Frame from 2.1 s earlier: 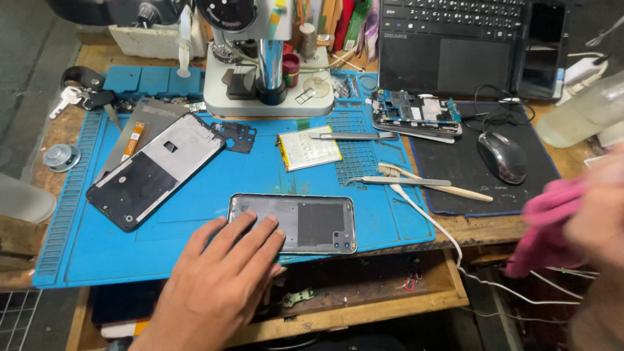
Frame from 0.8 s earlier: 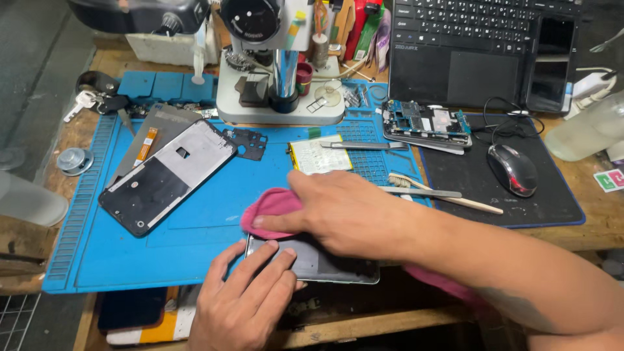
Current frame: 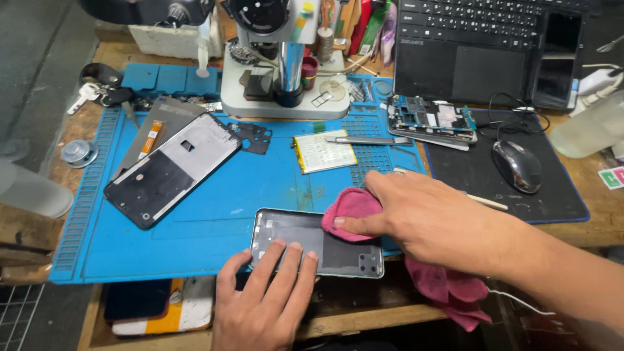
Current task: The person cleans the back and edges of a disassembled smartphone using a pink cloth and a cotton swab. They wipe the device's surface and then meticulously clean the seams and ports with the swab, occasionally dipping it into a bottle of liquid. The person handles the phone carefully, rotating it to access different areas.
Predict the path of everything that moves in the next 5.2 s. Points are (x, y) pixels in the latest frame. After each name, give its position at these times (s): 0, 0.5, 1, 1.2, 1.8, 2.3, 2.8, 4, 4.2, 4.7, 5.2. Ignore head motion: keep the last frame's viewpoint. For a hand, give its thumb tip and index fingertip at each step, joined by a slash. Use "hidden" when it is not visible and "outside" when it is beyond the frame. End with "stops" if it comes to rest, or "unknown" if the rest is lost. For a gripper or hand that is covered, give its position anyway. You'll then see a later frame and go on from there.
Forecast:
green-edged phone back cover: (317, 244) (317, 246) (329, 265) (326, 264) (328, 266) (315, 265) (265, 272) (284, 178) (277, 179) (264, 176) (254, 172)
pink cloth: (409, 255) (427, 230) (414, 267) (412, 258) (413, 256) (295, 206) (321, 217) (393, 205) (411, 261) (403, 269) (403, 257)
left hand: (300, 284)/(306, 256) (292, 279)/(300, 253) (301, 279)/(295, 251) (304, 280)/(295, 252) (324, 299)/(302, 261) (376, 299)/(369, 301) (299, 311)/(204, 288) (287, 195)/(247, 111) (265, 204)/(243, 110) (201, 187)/(251, 105) (181, 171)/(249, 106)
right hand: (387, 229)/(324, 223) (436, 199)/(379, 187) (349, 219)/(286, 216) (357, 208)/(295, 203) (354, 209)/(300, 201) (324, 230)/(279, 208) (350, 246)/(313, 215) (327, 263)/(315, 235) (326, 236)/(305, 213) (316, 262)/(299, 241) (318, 229)/(302, 217)

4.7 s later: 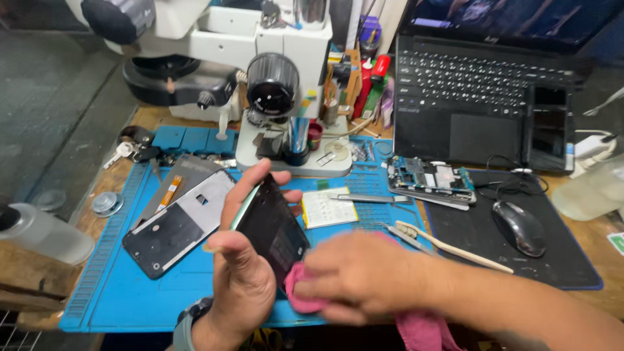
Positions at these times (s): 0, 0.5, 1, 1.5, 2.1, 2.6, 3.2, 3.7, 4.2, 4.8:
green-edged phone back cover: (273, 234) (265, 231) (257, 235) (252, 281) (253, 259) (245, 255) (252, 258) (255, 256) (261, 246) (266, 245)
pink cloth: (409, 325) (409, 313) (407, 317) (407, 333) (410, 322) (306, 255) (263, 228) (291, 247) (339, 272) (397, 320)
left hand: (219, 248)/(265, 169) (204, 234)/(263, 171) (191, 265)/(247, 187) (195, 334)/(230, 245) (157, 298)/(210, 211) (157, 238)/(207, 187) (182, 248)/(222, 191) (190, 247)/(224, 188) (197, 225)/(223, 180) (196, 218)/(229, 175)
right hand: (323, 315)/(306, 293) (325, 281)/(310, 269) (325, 293)/(305, 286) (312, 293)/(298, 278) (324, 295)/(307, 276) (308, 303)/(289, 255) (280, 326)/(255, 219) (310, 349)/(278, 242) (351, 347)/(320, 263) (351, 275)/(306, 255)

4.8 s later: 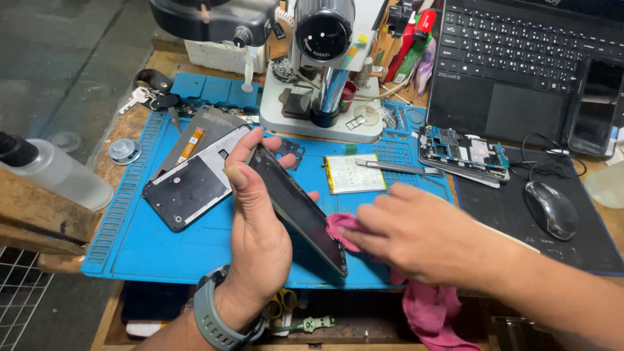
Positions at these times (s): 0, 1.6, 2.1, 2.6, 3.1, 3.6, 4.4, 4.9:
green-edged phone back cover: (297, 210) (328, 206) (274, 265) (305, 251) stops
pink cloth: (424, 297) outside (563, 225) outside stops
glass bottle with pink cap: (607, 185) (607, 185) (607, 185) (607, 185) (607, 185) (607, 185) outside (496, 341)
left hand: (232, 172)/(262, 131) (322, 224)/(294, 128) (246, 308)/(215, 227) (263, 306)/(211, 246) (259, 303)/(219, 244) unknown
right hand: (379, 249)/(335, 224) outside (482, 140)/(494, 119) (409, 99)/(410, 102) (422, 106)/(426, 103) outside outside outside/(540, 296)

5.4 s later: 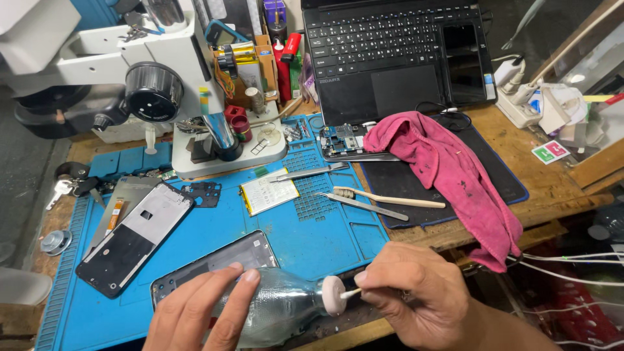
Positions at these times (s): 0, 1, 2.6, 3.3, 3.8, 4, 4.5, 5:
green-edged phone back cover: (213, 270) (213, 270) (213, 270) (213, 270) (213, 270) (216, 285) (217, 239) (230, 198)
glass bottle with pink cap: (268, 307) (215, 303) (236, 310) (504, 253) (528, 127) stops
cotton swab: (353, 292) (338, 293) hidden hidden hidden hidden hidden (253, 189)
left hand: (237, 307)/(254, 274) (233, 323)/(249, 299) (233, 330)/(247, 304) (341, 317)/(331, 291) (216, 336)/(142, 272) (216, 328)/(147, 262) (205, 261)/(166, 188) (211, 167)/(216, 138)
right hand: (364, 296)/(369, 279) (347, 303)/(343, 285) (363, 303)/(357, 292) (465, 254)/(483, 220) (475, 135)/(489, 116) unknown

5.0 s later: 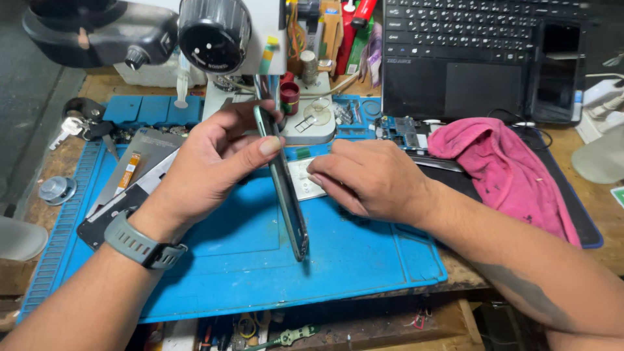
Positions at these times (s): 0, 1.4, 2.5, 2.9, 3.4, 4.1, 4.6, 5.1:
cotton swab: (312, 177) (304, 188) (303, 122) (302, 163) (302, 176) (302, 187) (311, 225) (313, 198)
left hand: (270, 143)/(275, 106) (276, 169)/(279, 103) (279, 161)/(290, 102) (275, 162)/(286, 102) (270, 157)/(280, 99) (266, 147)/(274, 92) (265, 153)/(268, 90) (261, 163)/(258, 89)
right hand: (313, 179)/(314, 169) (315, 196)/(317, 188) (310, 126)/(310, 118) (311, 163)/(312, 153) (312, 180)/(313, 170) (313, 195)/(312, 185) (323, 230)/(323, 220) (322, 208)/(323, 200)

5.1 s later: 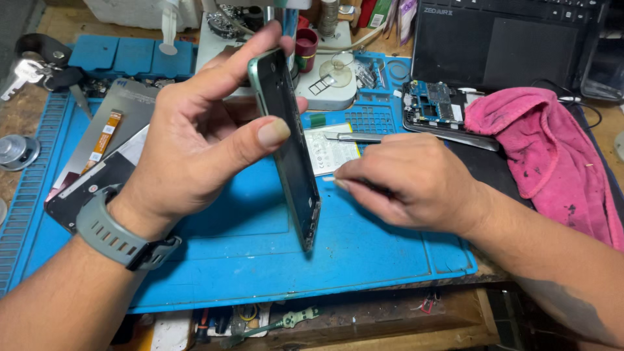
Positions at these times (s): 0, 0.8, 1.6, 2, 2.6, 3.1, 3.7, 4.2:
green-edged phone back cover: (287, 154) (290, 145) (285, 141) (283, 141) (287, 131) (294, 165) (295, 165) (289, 162)
cotton swab: (331, 179) (313, 181) (315, 190) (313, 182) (326, 159) (322, 183) (323, 184) (325, 213)
left hand: (277, 134)/(272, 34) (284, 112)/(286, 49) (280, 113)/(282, 49) (276, 113)/(274, 40) (293, 183)/(259, 33) (301, 229)/(281, 71) (301, 234)/(278, 75) (295, 235)/(269, 73)
right hand: (341, 191)/(343, 182) (326, 198)/(325, 183) (328, 197)/(329, 187) (321, 184)/(325, 175) (333, 169)/(336, 160) (330, 190)/(333, 180) (332, 205)/(334, 194) (339, 231)/(350, 224)

